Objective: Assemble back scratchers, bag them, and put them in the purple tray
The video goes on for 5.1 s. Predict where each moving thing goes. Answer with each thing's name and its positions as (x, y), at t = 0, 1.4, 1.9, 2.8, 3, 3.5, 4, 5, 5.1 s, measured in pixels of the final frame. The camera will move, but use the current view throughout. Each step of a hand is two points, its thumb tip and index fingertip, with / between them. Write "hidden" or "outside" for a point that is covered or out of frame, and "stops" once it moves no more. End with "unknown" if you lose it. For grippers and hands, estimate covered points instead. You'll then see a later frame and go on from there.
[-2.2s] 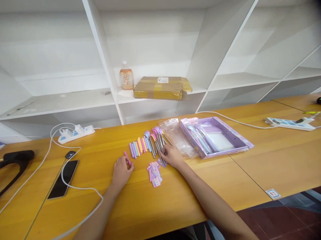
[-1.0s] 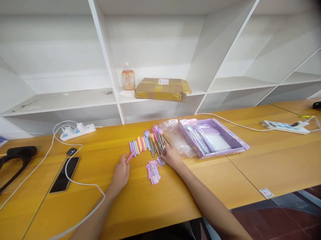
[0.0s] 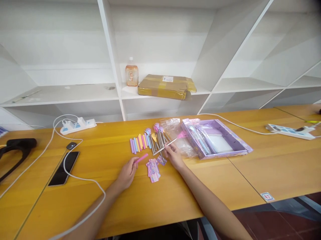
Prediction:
pink handle grip: (141, 159) (142, 161) (144, 163) (147, 168) (146, 168) (146, 169) (146, 170) (141, 167) (139, 174)
telescopic metal rod with pink claw: (168, 145) (166, 151) (162, 154) (166, 159) (163, 161) (161, 163) (161, 164) (158, 163) (154, 171)
left hand: (137, 162)/(140, 160) (138, 162)/(140, 163) (140, 164)/(142, 164) (146, 169)/(148, 172) (145, 169)/(146, 172) (145, 169)/(145, 174) (145, 170)/(146, 174) (139, 172)/(138, 171) (139, 178)/(138, 176)
right hand: (165, 145)/(165, 147) (161, 150)/(155, 155) (156, 154)/(148, 159) (177, 147)/(161, 150) (170, 149)/(156, 154) (167, 153)/(153, 158) (165, 155)/(151, 161) (163, 163)/(162, 164) (161, 169)/(160, 170)

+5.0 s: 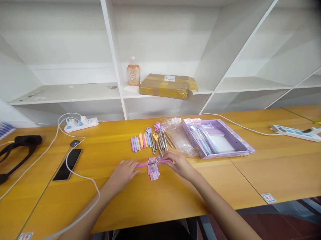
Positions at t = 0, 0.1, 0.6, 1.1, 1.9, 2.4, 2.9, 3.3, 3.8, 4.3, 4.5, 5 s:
pink handle grip: (141, 165) (139, 172) (122, 181) (108, 187) (112, 189) (141, 195) (132, 190) (125, 187) (117, 183) (97, 188) (99, 188) (102, 188)
telescopic metal rod with pink claw: (158, 162) (154, 170) (153, 175) (158, 178) (157, 182) (152, 192) (150, 193) (149, 189) (153, 179) (157, 180) (160, 181) (161, 180)
left hand: (140, 171)/(138, 170) (139, 176)/(138, 175) (122, 179)/(121, 184) (106, 183)/(105, 190) (112, 187)/(111, 192) (135, 193)/(135, 197) (135, 197)/(137, 199) (135, 190)/(135, 194) (113, 180)/(112, 185) (97, 186)/(95, 191) (97, 186)/(96, 191) (101, 185)/(100, 191)
right hand: (162, 163)/(162, 163) (161, 168)/(160, 169) (180, 168)/(178, 172) (205, 168)/(204, 170) (197, 176)/(193, 173) (165, 189)/(163, 191) (158, 193)/(160, 199) (156, 186)/(154, 184) (189, 175)/(180, 172) (211, 174)/(207, 170) (212, 174)/(210, 170) (214, 174)/(212, 169)

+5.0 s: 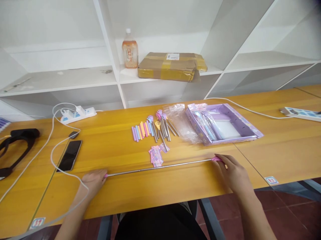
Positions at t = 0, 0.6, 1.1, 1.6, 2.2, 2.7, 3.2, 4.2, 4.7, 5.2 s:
pink handle grip: (105, 176) (116, 175) (143, 179) (142, 179) (113, 176) (104, 179) (105, 180) (133, 163) (132, 166) (141, 169)
telescopic metal rod with pink claw: (163, 167) (163, 166) (153, 176) (153, 178) (158, 170) (162, 171) (163, 170) (142, 149) (139, 152) (144, 154)
clear plastic sleeve bag: hidden hidden hidden hidden hidden hidden hidden hidden (188, 122) (144, 149)
left hand: (103, 174)/(103, 178) (114, 174)/(113, 178) (139, 178)/(140, 181) (140, 178)/(139, 181) (110, 174)/(109, 178) (102, 176)/(102, 180) (102, 177)/(103, 181) (136, 163)/(136, 168) (135, 166)/(133, 160) (146, 168)/(148, 169)
right hand: (217, 159)/(214, 155) (208, 159)/(204, 154) (163, 174)/(162, 178) (160, 177)/(159, 174) (204, 167)/(197, 162) (218, 163)/(214, 157) (218, 163)/(219, 156) (186, 128)/(187, 125) (191, 125)/(192, 121) (156, 164)/(153, 163)

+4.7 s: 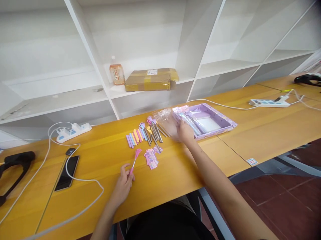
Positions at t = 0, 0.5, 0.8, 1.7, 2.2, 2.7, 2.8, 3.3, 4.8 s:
pink handle grip: (131, 173) (138, 172) (148, 174) (157, 182) (162, 186) (154, 181) (154, 181) (152, 179) (147, 176)
telescopic metal rod with pink claw: (136, 158) (140, 158) (149, 156) (147, 177) (147, 176) (134, 169) (134, 169) (133, 162) (134, 160)
clear plastic sleeve bag: (176, 124) (139, 153) (154, 168) (122, 156) (130, 157) (124, 160) (124, 159) (131, 159) (139, 165)
left hand: (133, 172)/(131, 167) (143, 170)/(145, 172) (154, 180)/(156, 185) (128, 165)/(130, 168) (136, 167)/(138, 169) (126, 165)/(127, 167) (127, 166)/(128, 167) (144, 172)/(144, 172) (150, 177)/(150, 177)
right hand: (178, 127)/(179, 123) (151, 164)/(149, 165) (149, 168)/(149, 173) (158, 184)/(157, 193) (156, 182)/(159, 192) (162, 186)/(155, 180) (162, 188)/(155, 181) (158, 189)/(157, 177) (160, 186)/(158, 185)

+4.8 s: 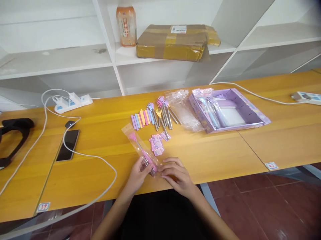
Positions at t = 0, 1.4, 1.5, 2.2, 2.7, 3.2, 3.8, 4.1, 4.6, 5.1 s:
pink handle grip: (149, 162) (154, 161) (154, 161) (154, 163) (148, 173) (142, 170) (141, 169) (141, 169) (140, 173) (141, 178)
telescopic metal rod with pink claw: (137, 143) (145, 139) (145, 139) (147, 140) (140, 148) (136, 147) (135, 147) (135, 146) (135, 150) (138, 153)
clear plastic sleeve bag: (142, 150) (147, 146) (147, 146) (150, 151) (143, 158) (138, 156) (138, 156) (138, 156) (138, 160) (140, 164)
left hand: (154, 164)/(153, 163) (158, 169)/(157, 165) (158, 170)/(158, 165) (156, 168)/(159, 167) (135, 142)/(134, 136) (134, 133)/(131, 128) (131, 129)/(132, 128) (131, 131)/(132, 128) (128, 127)/(124, 129) (135, 133)/(134, 132)
right hand: (163, 174)/(161, 175) (159, 165)/(160, 164) (159, 165)/(160, 160) (158, 164)/(160, 168) (152, 174)/(156, 178) (146, 172)/(150, 174) (148, 172)/(148, 173) (148, 171)/(149, 172) (156, 152)/(158, 154) (158, 144)/(161, 145)

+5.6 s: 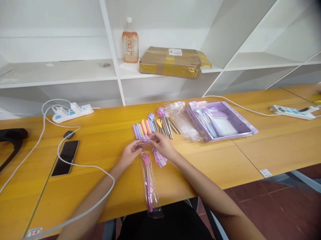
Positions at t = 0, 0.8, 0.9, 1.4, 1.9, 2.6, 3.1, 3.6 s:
pink handle grip: (149, 196) (151, 194) (152, 194) (152, 195) (153, 197) (159, 194) (223, 136) hidden
telescopic metal rod with pink claw: (147, 167) (149, 165) (149, 166) (149, 166) (149, 168) (148, 165) (224, 111) (211, 116)
clear plastic sleeve bag: (149, 180) (150, 179) (151, 179) (151, 179) (151, 181) (152, 174) (224, 114) (210, 119)
small pink-purple label card: (146, 139) (146, 146) (146, 147) (147, 147) (146, 149) (140, 145) (228, 86) (203, 102)
left hand: (144, 149)/(144, 141) (141, 147)/(146, 140) (141, 147)/(146, 140) (146, 150)/(145, 138) (146, 148)/(144, 145) (146, 149)/(141, 144) (140, 143)/(142, 140) (142, 146)/(144, 145)
right hand: (149, 140)/(150, 140) (150, 145)/(146, 144) (151, 146)/(146, 145) (152, 144)/(150, 144) (147, 149)/(149, 145) (149, 170)/(154, 163) (218, 127)/(215, 131) (211, 122)/(214, 122)

